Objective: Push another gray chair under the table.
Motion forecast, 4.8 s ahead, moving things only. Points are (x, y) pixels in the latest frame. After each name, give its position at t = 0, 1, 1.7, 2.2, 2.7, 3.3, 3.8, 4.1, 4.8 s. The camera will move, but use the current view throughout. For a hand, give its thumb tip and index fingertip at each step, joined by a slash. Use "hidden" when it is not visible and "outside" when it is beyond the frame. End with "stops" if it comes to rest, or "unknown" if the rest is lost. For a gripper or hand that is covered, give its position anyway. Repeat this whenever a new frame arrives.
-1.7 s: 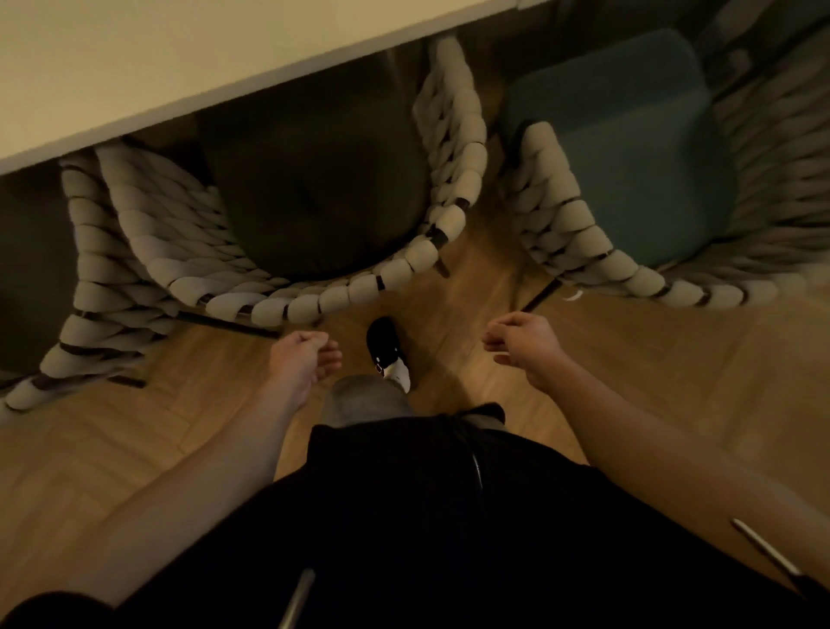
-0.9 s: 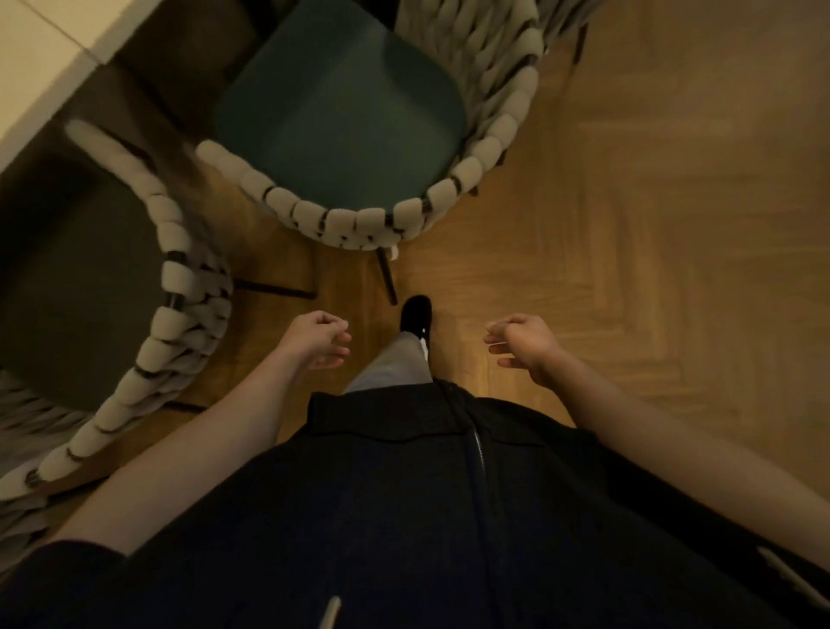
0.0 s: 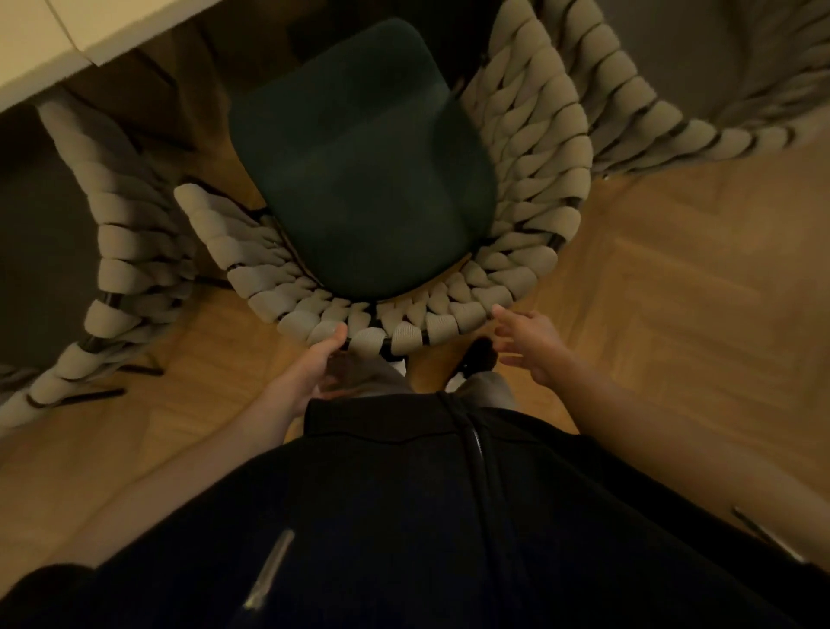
green-seat woven chair: (389, 192) (398, 203) (385, 178) (364, 134) (348, 110) stops
left hand: (349, 321)/(352, 345) (366, 320)/(366, 321) (350, 305)/(339, 303) (318, 249)/(306, 247) (294, 206)/(287, 213) (295, 209)/(294, 218) (338, 232)/(340, 235) (412, 235)/(415, 234) (639, 228)/(636, 232)
right hand: (493, 308)/(501, 317) (518, 249)/(515, 253) (511, 227)/(511, 220) (477, 179)/(482, 175) (456, 142)/(467, 139) (462, 148)/(468, 142) (492, 173)/(490, 173) (558, 226)/(555, 227) (746, 295)/(743, 296)

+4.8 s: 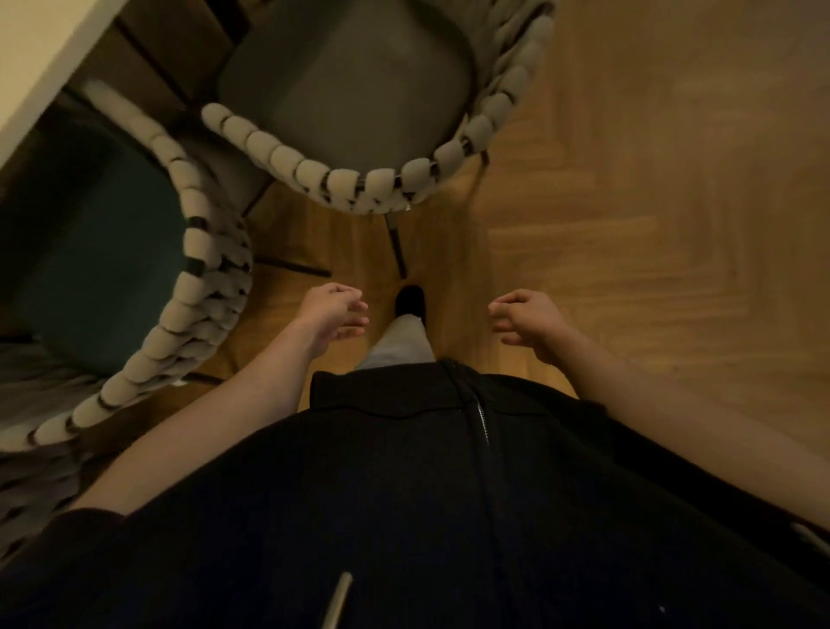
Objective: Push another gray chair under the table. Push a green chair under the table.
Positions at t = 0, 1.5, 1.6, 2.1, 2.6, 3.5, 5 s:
gray-seat woven chair: (370, 97) (378, 103) (378, 103) (377, 104) (365, 93) (310, 71) (283, 54)
left hand: (357, 294)/(362, 294) (428, 149)/(425, 176) (431, 147)/(430, 169) (435, 147)/(429, 158) (418, 132)/(407, 141) (332, 95)/(326, 120) (384, 40)/(389, 48)
right hand: (490, 305)/(491, 306) (518, 28)/(523, 49) (511, 28)/(518, 45) (510, 46)/(508, 61) (499, 19)/(495, 18) outside/(414, 4) outside

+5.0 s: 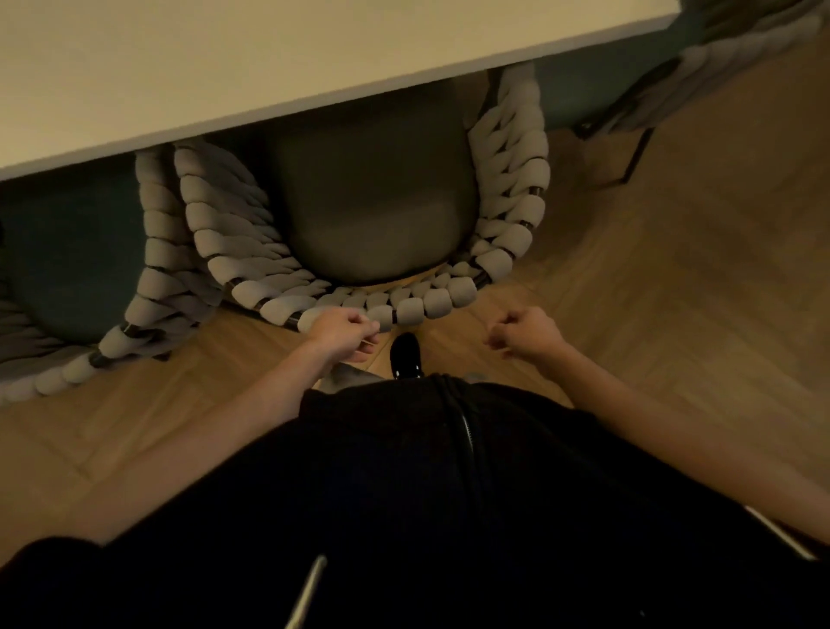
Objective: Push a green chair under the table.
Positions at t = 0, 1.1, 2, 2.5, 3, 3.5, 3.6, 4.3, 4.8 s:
green-seat woven chair: (642, 71) (642, 71) (642, 71) (642, 71) (642, 71) (642, 71) (642, 71) outside outside
left hand: (374, 324)/(375, 332) (702, 217)/(699, 222) outside outside outside outside outside outside outside
right hand: (491, 331)/(489, 330) outside outside outside outside outside outside outside outside

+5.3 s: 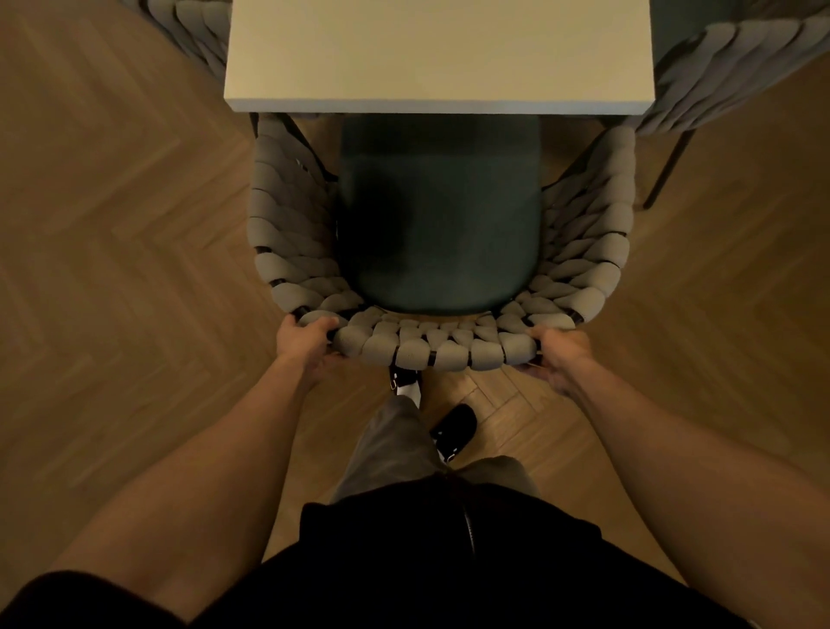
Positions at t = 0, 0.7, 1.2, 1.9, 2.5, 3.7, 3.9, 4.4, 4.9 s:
green-seat woven chair: (438, 227) (448, 228) (442, 228) (439, 230) (439, 230) (634, 83) stops
left hand: (337, 321)/(314, 312) (354, 331)/(333, 323) (345, 326)/(320, 321) (341, 329)/(313, 323) (340, 334)/(320, 344) (631, 296)/(630, 300) (690, 278)/(688, 281) (784, 192)/(786, 193) outside
right hand: (526, 332)/(529, 331) (545, 331)/(547, 330) (538, 327)/(541, 324) (529, 328)/(534, 328) (537, 331)/(539, 339) (794, 376)/(800, 382) outside outside outside

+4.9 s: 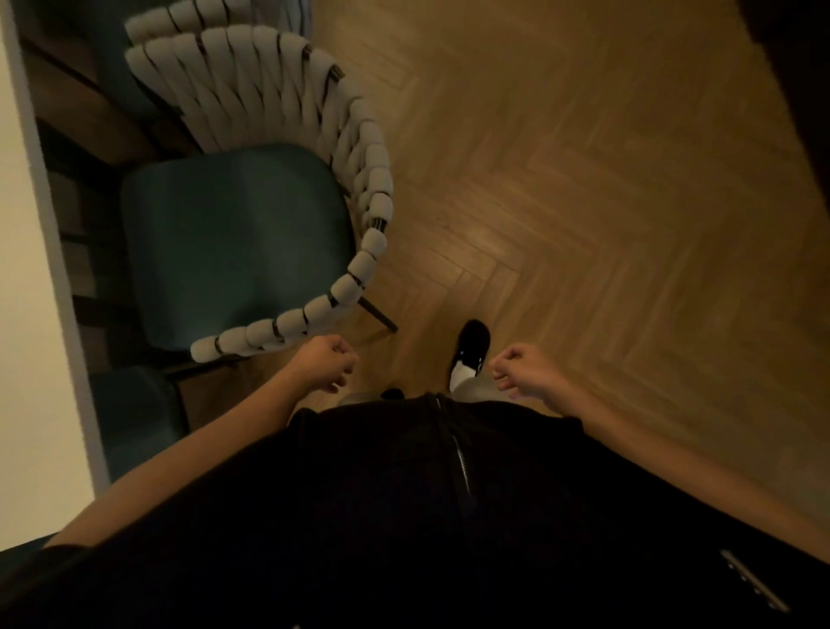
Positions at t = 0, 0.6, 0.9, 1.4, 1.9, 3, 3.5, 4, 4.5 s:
green-seat woven chair: (259, 220) (259, 220) (259, 220) (259, 220) (269, 232) (261, 234) (221, 246) (194, 256) (192, 246)
left hand: (351, 357)/(352, 359) (367, 270)/(368, 278) (341, 251)/(346, 262) (335, 239)/(341, 244) (361, 234)/(387, 251) (358, 211)/(353, 229) (312, 221)/(307, 232) (269, 236)/(266, 243) (281, 227)/(282, 231)
right hand: (492, 361)/(494, 368) (487, 200)/(494, 200) (442, 152)/(446, 153) (368, 108)/(383, 115) (338, 90)/(365, 101) (330, 101)/(324, 111) (279, 112)/(275, 120) (242, 125)/(241, 135) (254, 111)/(258, 121)

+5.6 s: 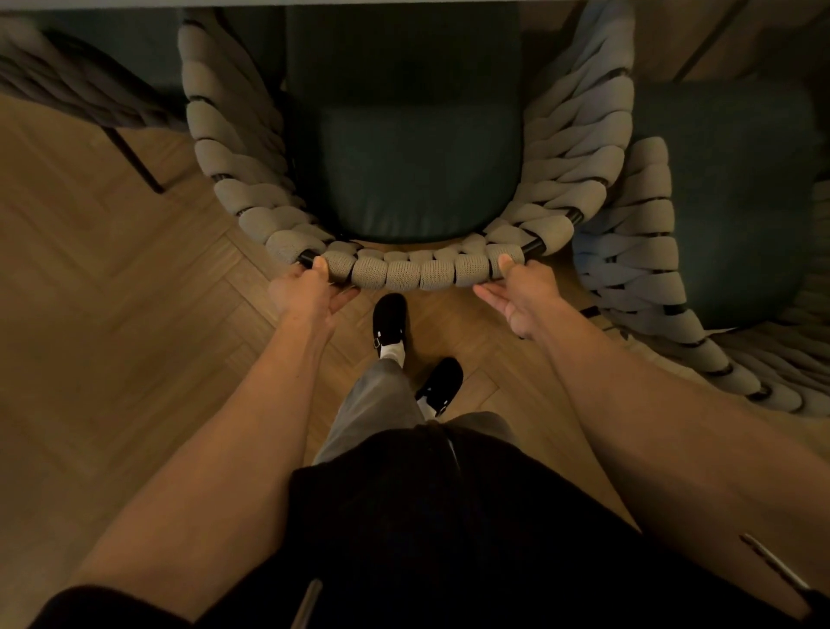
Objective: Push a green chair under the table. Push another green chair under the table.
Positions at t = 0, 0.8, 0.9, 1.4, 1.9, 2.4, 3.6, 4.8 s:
green-seat woven chair: (720, 233) (720, 233) (720, 233) (720, 233) (720, 233) (720, 233) (730, 249) (722, 160)
left hand: (324, 266)/(325, 263) (384, 336)/(387, 337) (417, 352)/(418, 355) (579, 409)/(577, 410) (687, 375)/(663, 370) (698, 381)/(675, 378) (747, 372)/(717, 366) (729, 274)/(691, 271)
right hand: (500, 262)/(502, 258) (543, 374)/(540, 374) (564, 405)/(562, 411) (671, 526)/(662, 526) (765, 485)/(752, 485) (825, 427)/(813, 428) outside outside

